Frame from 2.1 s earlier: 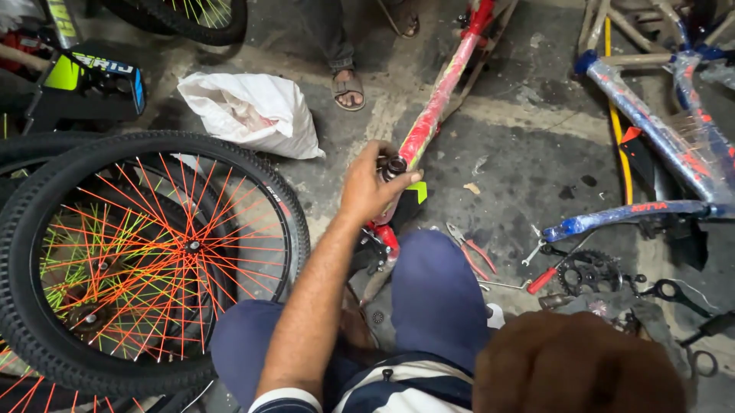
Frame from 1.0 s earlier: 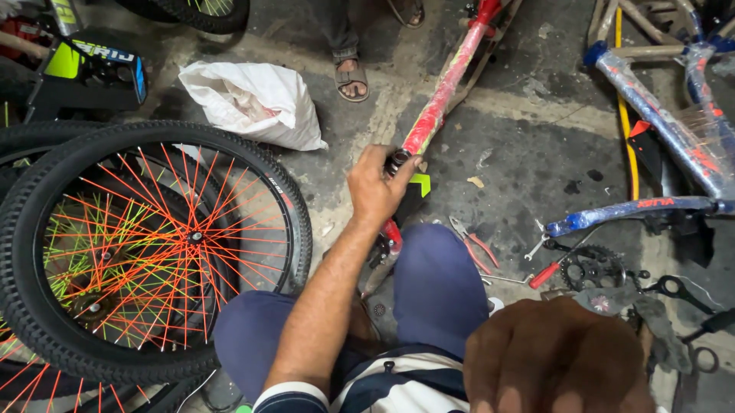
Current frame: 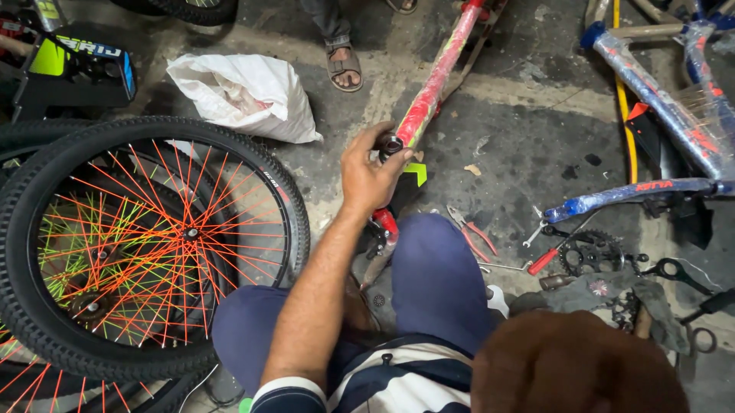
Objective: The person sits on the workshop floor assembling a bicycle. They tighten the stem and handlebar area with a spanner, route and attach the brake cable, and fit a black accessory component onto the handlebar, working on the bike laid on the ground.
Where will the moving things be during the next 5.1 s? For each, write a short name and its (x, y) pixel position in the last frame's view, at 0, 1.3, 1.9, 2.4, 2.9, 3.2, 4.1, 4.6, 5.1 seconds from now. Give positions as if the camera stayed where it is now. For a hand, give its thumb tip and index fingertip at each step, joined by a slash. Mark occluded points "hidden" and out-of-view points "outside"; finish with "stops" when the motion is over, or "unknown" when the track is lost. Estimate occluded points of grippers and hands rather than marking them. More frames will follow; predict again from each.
left hand: (409, 154)/(392, 124) (405, 155)/(389, 132) (408, 146)/(387, 134) (407, 151)/(384, 117) (408, 149)/(382, 116) (401, 148)/(388, 119) (400, 150)/(389, 112) (401, 149)/(384, 112) (398, 144)/(382, 117)
right hand: (608, 412)/outside (620, 402)/(601, 397) (623, 372)/(560, 398) (607, 391)/(559, 394) (619, 389)/(564, 397) (599, 396)/(574, 397) (661, 385)/outside (660, 388)/(638, 401) (602, 396)/(577, 399)

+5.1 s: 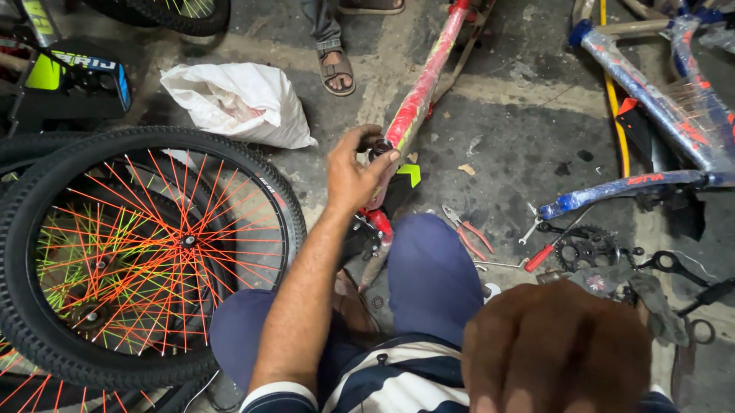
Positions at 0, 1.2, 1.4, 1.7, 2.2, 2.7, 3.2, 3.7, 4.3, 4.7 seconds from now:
red bicycle frame: (419, 98) (419, 94) (420, 93) (418, 93) (422, 91) (424, 81) (415, 93) (414, 88) stops
black headset nut: (380, 150) (387, 143) (387, 142) hidden hidden hidden (383, 142) (378, 144) (380, 137) (382, 134)
small orange drink container: hidden hidden hidden hidden hidden hidden (530, 398) (517, 381) (520, 382) (514, 373)
left hand: (394, 154)/(377, 128) (400, 138)/(377, 141) (406, 142)/(380, 138) (403, 138)/(373, 143) (400, 136)/(376, 139) (403, 137)/(372, 139) (400, 142)/(375, 136) (405, 140)/(381, 135) (408, 134)/(391, 142) (407, 131)/(390, 139)
right hand: outside (627, 397)/(597, 394) (631, 397)/(608, 396) (641, 390)/(621, 408) outside outside (591, 392)/(567, 403) (573, 372)/(553, 379) (594, 384)/(554, 370) (576, 378)/(550, 367)

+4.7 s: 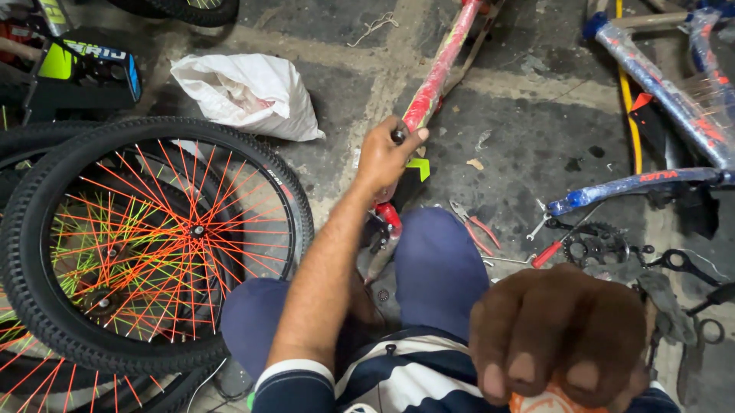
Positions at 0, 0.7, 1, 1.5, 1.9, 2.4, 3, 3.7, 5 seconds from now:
red bicycle frame: (432, 86) (431, 89) (430, 88) (429, 87) (433, 74) (435, 67) (427, 76) (423, 82) (432, 70)
small orange drink container: (549, 400) (550, 393) (558, 395) hidden hidden hidden (519, 362) (525, 335) hidden
left hand: (425, 133)/(407, 140) (416, 131)/(384, 135) (413, 130)/(385, 136) (413, 132)/(390, 131) (412, 132)/(392, 129) (414, 129)/(395, 119) (422, 130)/(406, 139) (413, 123)/(384, 130) (407, 126)/(382, 127)
right hand: (614, 409)/(588, 398) (620, 390)/(587, 378) (643, 378)/(588, 373) (638, 408)/(616, 411) outside outside (581, 338)/(548, 339) (573, 323)/(542, 303) (694, 370)/(631, 392)

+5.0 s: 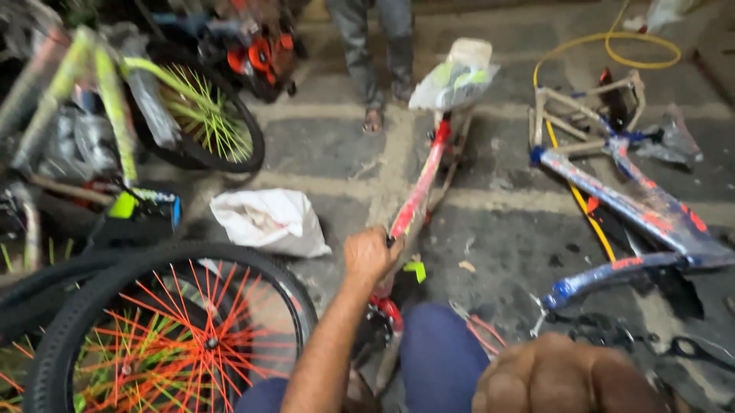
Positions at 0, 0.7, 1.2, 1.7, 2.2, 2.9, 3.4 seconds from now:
red bicycle frame: (418, 195) (413, 201) (393, 204) (393, 204) (393, 204) (399, 253) (405, 235)
small orange drink container: hidden (486, 355) (388, 316) (297, 283) hidden hidden hidden
left hand: (404, 238)/(383, 241) (403, 252)/(376, 238) (400, 340)/(398, 296) (300, 283)/(291, 284) (348, 253)/(341, 243) (388, 246)/(379, 243) (396, 257)/(383, 253)
right hand: (623, 377)/outside (523, 357)/(499, 352) (411, 319)/(402, 315) (389, 358)/(380, 345) (440, 365)/(435, 353) outside (520, 411)/(524, 408)

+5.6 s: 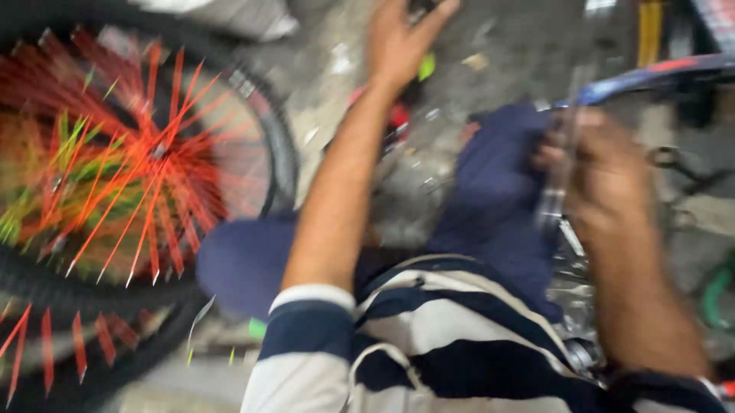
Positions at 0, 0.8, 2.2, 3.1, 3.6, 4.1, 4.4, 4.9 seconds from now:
large flat double-ended spanner: (565, 149) (545, 25) outside outside outside outside outside outside
right hand: (586, 122)/(573, 117) (545, 20)/(545, 13) outside outside outside outside outside outside

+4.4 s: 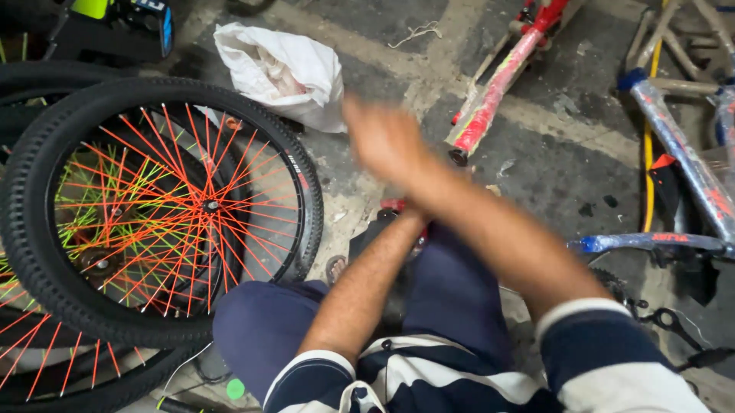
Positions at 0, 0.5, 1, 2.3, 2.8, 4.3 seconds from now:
red bicycle frame: (488, 103) (484, 107) (507, 73) (492, 96) (505, 66) (495, 98)
large flat double-ended spanner: (530, 190) (526, 191) (433, 105) (535, 194) (438, 84) (521, 137)
right hand: (363, 131)/(361, 112) (573, 189)/(562, 186) (388, 61)/(385, 59) (584, 200)/(569, 199) (382, 32)/(392, 28) (563, 93)/(560, 108)

